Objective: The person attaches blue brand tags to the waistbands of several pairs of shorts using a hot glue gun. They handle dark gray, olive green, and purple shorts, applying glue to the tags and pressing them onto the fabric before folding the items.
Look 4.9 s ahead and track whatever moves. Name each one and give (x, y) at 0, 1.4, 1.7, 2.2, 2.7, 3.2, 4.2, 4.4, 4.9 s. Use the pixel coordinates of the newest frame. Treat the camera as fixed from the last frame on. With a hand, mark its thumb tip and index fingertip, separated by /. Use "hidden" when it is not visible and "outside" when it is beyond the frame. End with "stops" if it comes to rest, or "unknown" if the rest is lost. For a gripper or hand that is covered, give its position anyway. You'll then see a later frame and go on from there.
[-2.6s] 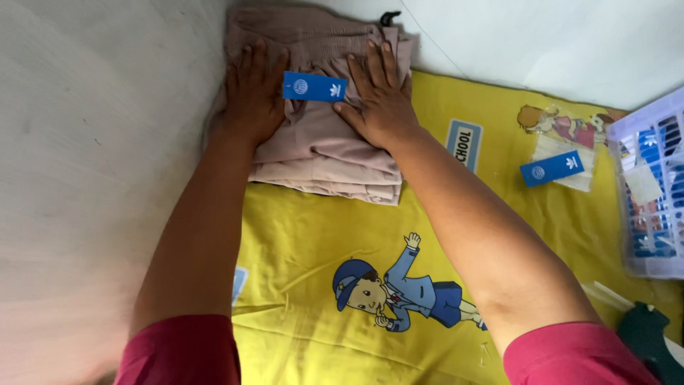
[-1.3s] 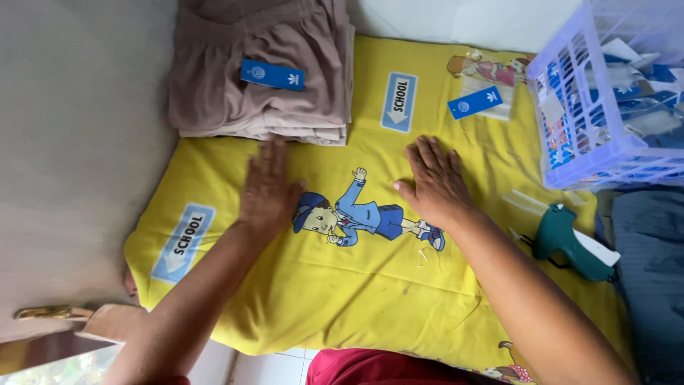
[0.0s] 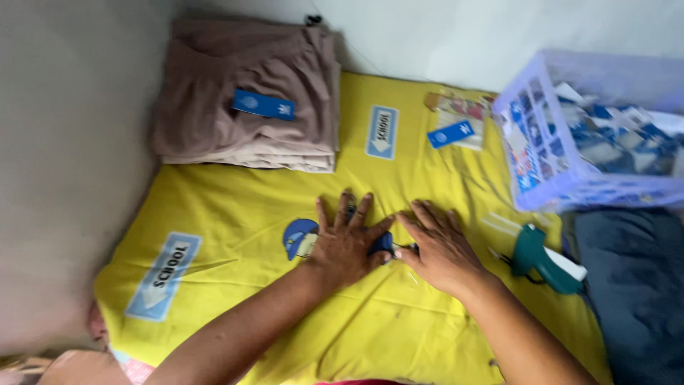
dark gray shorts: (636, 289) outside outside outside (504, 232) (432, 223) (412, 204) (412, 202) (418, 196)
left hand: (389, 258)/(392, 220) (637, 268)/(606, 260) (625, 243)/(683, 221) (644, 298)/(671, 304) (367, 251)/(385, 234) (335, 225)/(345, 193) (361, 219)/(363, 196) (366, 218)/(365, 193) (366, 223)/(364, 193)
right hand: (399, 252)/(398, 213) (644, 297)/(649, 280) (589, 309)/(643, 281) (609, 332)/(635, 303) (411, 273)/(387, 240) (408, 224)/(400, 199) (377, 229)/(378, 221) (377, 232)/(379, 219) (378, 225)/(375, 222)

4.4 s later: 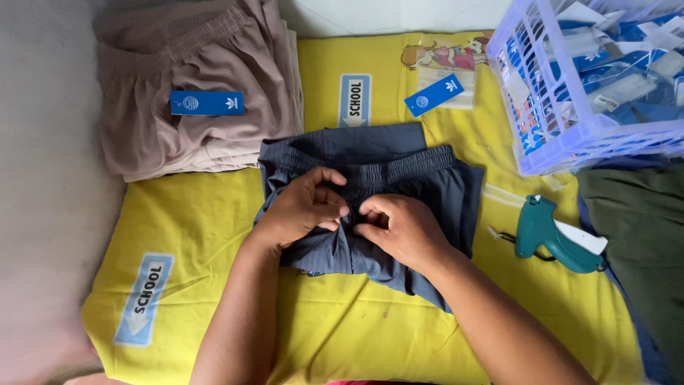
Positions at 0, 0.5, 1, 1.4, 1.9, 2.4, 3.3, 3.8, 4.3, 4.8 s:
blue brand tag: (434, 95) (434, 95) (434, 95) (434, 95) (434, 95) (434, 95) (434, 95) (430, 97) (385, 162) (367, 222)
left hand: (345, 213)/(344, 184) (345, 219)/(343, 185) (341, 224)/(341, 184) (339, 221)/(339, 184) (341, 229)/(338, 201) (338, 215)/(348, 210) (346, 224)/(348, 217) (336, 205)/(339, 210) (349, 210)/(353, 213) (349, 216)/(350, 215)
right hand: (358, 228)/(359, 213) (355, 223)/(351, 219) (349, 230)/(348, 223) (357, 222)/(356, 221) (364, 224)/(362, 221) (364, 214)/(369, 202) (371, 200)/(373, 190) (429, 117)/(413, 87) (385, 172)/(373, 148) (359, 222)/(349, 200)

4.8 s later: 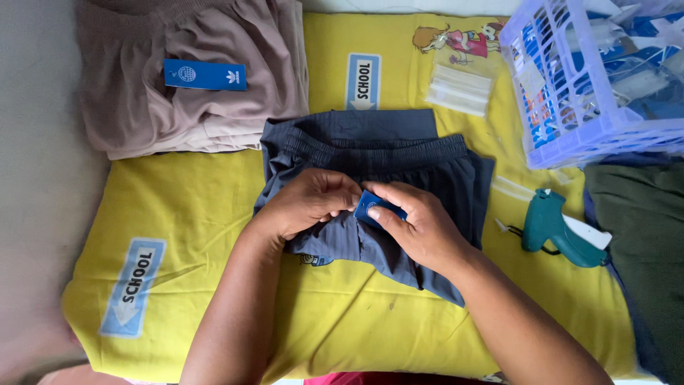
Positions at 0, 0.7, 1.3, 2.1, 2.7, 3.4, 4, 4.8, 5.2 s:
blue brand tag: (381, 210) (387, 210) (390, 222) (389, 222) (397, 215) (398, 214) (379, 199) (381, 194) (380, 193)
green tagging gun: (560, 229) (560, 229) (560, 229) (560, 229) (560, 229) (572, 221) (405, 231) (401, 228) (395, 229)
left hand: (360, 203)/(362, 202) (362, 212)/(367, 198) (353, 221)/(361, 212) (358, 208)/(367, 205) (359, 199)/(364, 191) (363, 198)/(370, 197) (360, 199)/(366, 186) stops
right hand: (372, 210)/(361, 186) (373, 205)/(373, 201) (376, 213)/(380, 211) (370, 214)/(378, 212) (424, 203)/(431, 174) (571, 252)/(595, 197) (401, 221)/(397, 206) (397, 221)/(396, 202) (403, 217)/(392, 203)

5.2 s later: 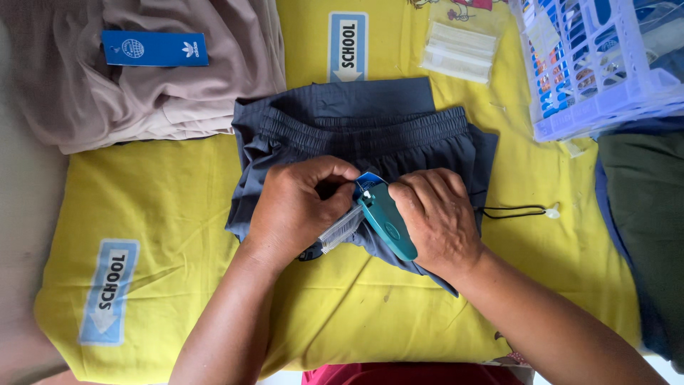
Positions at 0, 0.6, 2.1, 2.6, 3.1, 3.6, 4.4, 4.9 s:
blue brand tag: (370, 183) (369, 186) (383, 194) (382, 207) (384, 214) (384, 208) (388, 216) (392, 220)
green tagging gun: (389, 221) (392, 224) (413, 227) (414, 233) (417, 235) (424, 229) (429, 229) (430, 237)
left hand: (351, 189)/(358, 176) (343, 187)/(350, 159) (361, 178)/(362, 168) (375, 206)/(377, 191) (378, 217)/(379, 203) (380, 215)/(368, 139) (379, 213)/(358, 118) (383, 220)/(365, 122)
right hand: (398, 206)/(386, 190) (395, 209)/(390, 192) (395, 209)/(401, 198) (393, 213)/(396, 207) (389, 224)/(393, 214) (399, 234)/(392, 214) (401, 237)/(396, 220) (397, 226)/(395, 226)

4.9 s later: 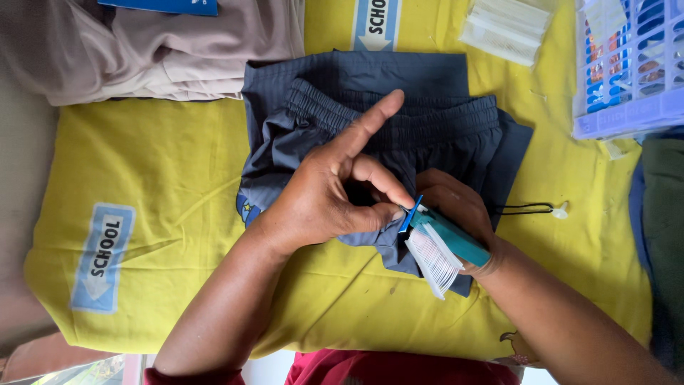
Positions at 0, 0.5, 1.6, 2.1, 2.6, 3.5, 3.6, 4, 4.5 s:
blue brand tag: (411, 214) (412, 191) (417, 187) (428, 188) (421, 203) (419, 215) (419, 217) (421, 214) (413, 195)
green tagging gun: (452, 236) (434, 237) (447, 231) (465, 234) (476, 248) (447, 253) (446, 254) (447, 252) (448, 260)
left hand: (404, 214)/(395, 99) (396, 216)/(387, 178) (400, 188)/(403, 188) (413, 199)/(419, 193) (404, 202)/(406, 185) (412, 229)/(420, 204) (412, 231)/(421, 205) (411, 231)/(420, 204) (393, 220)/(406, 140)
right hand: (417, 221)/(412, 218) (417, 204)/(425, 194) (416, 202)/(433, 192) (419, 204)/(431, 194) (418, 222)/(421, 201) (421, 227)/(420, 208) (422, 235)/(425, 213) (422, 232)/(430, 218) (418, 222)/(425, 201)

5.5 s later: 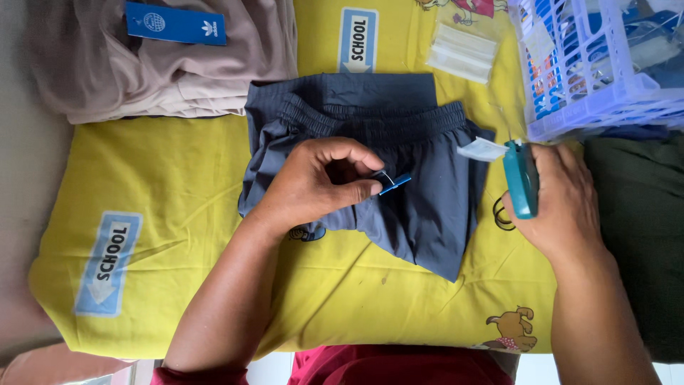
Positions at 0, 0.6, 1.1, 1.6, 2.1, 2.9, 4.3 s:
blue brand tag: (395, 185) (396, 195) (392, 188) (380, 199) (380, 199) (366, 158) (363, 207)
green tagging gun: (520, 180) (523, 175) (525, 159) (554, 188) stops
left hand: (379, 189)/(379, 172) (379, 194)/(387, 169) (375, 182)/(384, 155) (298, 146)/(269, 121) (271, 98)/(264, 94) (350, 210)/(354, 130) (253, 97)/(244, 100)
right hand: (515, 191)/(526, 151) (516, 183)/(535, 146) (515, 177)/(547, 131) (443, 152)/(467, 119) (481, 122)/(504, 97) (365, 177)/(353, 126) (421, 121)/(457, 92)

